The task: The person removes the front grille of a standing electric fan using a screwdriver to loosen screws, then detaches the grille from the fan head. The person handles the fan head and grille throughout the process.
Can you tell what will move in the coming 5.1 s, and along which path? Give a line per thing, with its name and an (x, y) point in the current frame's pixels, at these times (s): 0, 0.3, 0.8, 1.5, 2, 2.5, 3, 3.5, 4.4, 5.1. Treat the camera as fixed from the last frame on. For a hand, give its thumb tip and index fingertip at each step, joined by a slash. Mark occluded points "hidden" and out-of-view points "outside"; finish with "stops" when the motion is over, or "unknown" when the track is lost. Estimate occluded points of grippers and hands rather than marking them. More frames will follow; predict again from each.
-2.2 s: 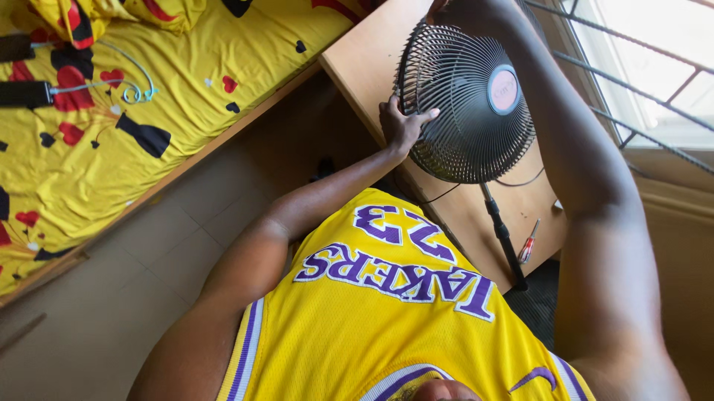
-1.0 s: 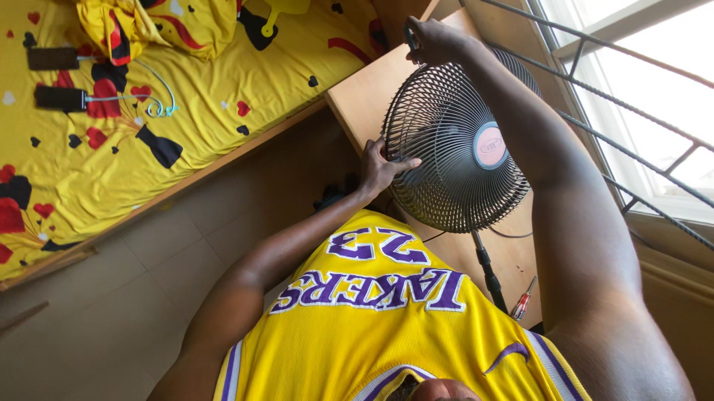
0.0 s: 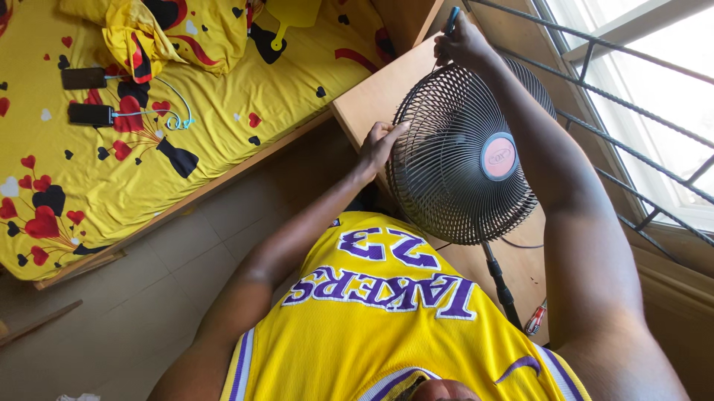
black wire front fan grille: (469, 154) (462, 157) (466, 161) (469, 167) (464, 167) (461, 173) (460, 173) (460, 172) (459, 180) (448, 188)
black standing electric fan: (463, 174) (460, 177) (457, 182) (458, 187) (453, 187) (449, 190) (450, 190) (450, 189) (449, 196) (439, 207)
blue-handled screwdriver: (448, 29) (437, 36) (435, 69) (436, 88) hidden hidden hidden hidden (490, 92) hidden
left hand: (408, 124)/(398, 126) (429, 114)/(396, 97) (433, 123)/(401, 102) (439, 144)/(410, 123) (438, 144)/(412, 116) (439, 141)/(415, 106) (440, 145)/(413, 114) (436, 146)/(414, 113) (439, 148)/(413, 134) (434, 156)/(406, 140)
right hand: (436, 36)/(444, 25) (426, 44)/(429, 39) (441, 61)/(434, 63) (438, 89)/(437, 85) (439, 93)/(435, 89) (415, 98)/(417, 91) (445, 93)/(446, 94) (446, 85)/(440, 88) (501, 96)/(502, 100) (497, 224)/(479, 222)

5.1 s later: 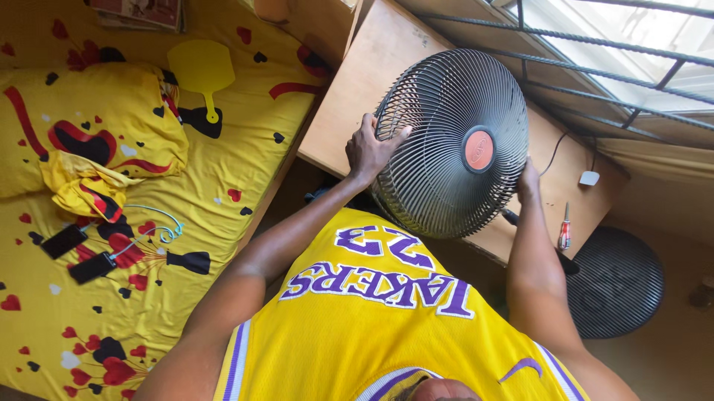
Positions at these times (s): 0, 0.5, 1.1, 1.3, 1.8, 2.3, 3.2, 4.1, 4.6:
black wire front fan grille: (452, 143) (483, 149) (467, 154) (449, 159) (445, 157) (453, 151) (450, 152) (446, 155) (473, 153)
black standing electric fan: (452, 167) (472, 179) (458, 180) (444, 178) (441, 172) (443, 169) (442, 168) (440, 172) (435, 171)
blue-handled screwdriver: hidden hidden hidden hidden hidden hidden (517, 190) (522, 193) (601, 180)
left hand: (410, 130)/(377, 128) (390, 131)/(371, 140) (392, 131)/(368, 137) (385, 123)/(361, 134) (376, 121)/(362, 128) (380, 117)/(359, 129) (376, 109)/(361, 122) (360, 109)/(361, 116) (352, 104)/(366, 104)
right hand: (531, 147)/(511, 153) (598, 146)/(585, 174) (561, 161)/(552, 186) (529, 177)/(510, 186) (525, 177)/(511, 193) (535, 172)/(521, 175) (512, 180)/(502, 182) (518, 181)/(507, 193) (593, 164)/(580, 178)

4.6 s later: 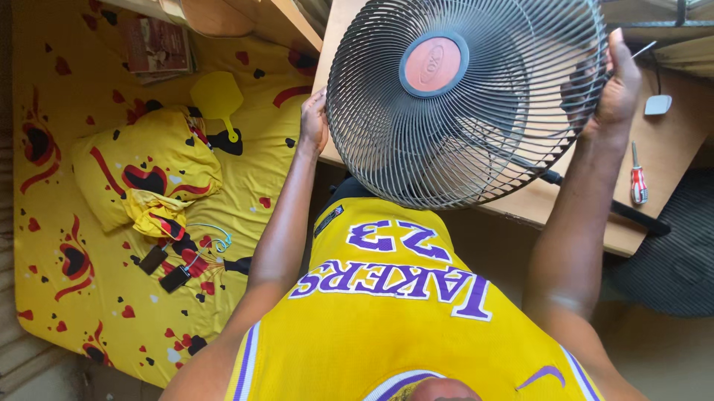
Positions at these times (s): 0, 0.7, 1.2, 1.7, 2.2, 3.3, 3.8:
black wire front fan grille: (460, 89) (309, 69) (364, 58) (440, 61) (443, 74) (439, 89) (437, 91)
black standing electric fan: (435, 125) (427, 100) (421, 92) (422, 96) (442, 97) (435, 108) (435, 107)
blue-handled screwdriver: (636, 55) hidden hidden (578, 43) hidden hidden hidden
left hand: (325, 90)/(339, 84) (312, 94)/(321, 87) (315, 91)/(320, 80) (329, 78)/(326, 94) (343, 30)/(348, 16) (336, 79)/(336, 49) (324, 64)/(340, 44)
right hand: (617, 40)/(605, 64) outside outside (557, 37)/(543, 42) (540, 81)/(536, 84) (548, 81)/(530, 84) (544, 91)/(527, 92)

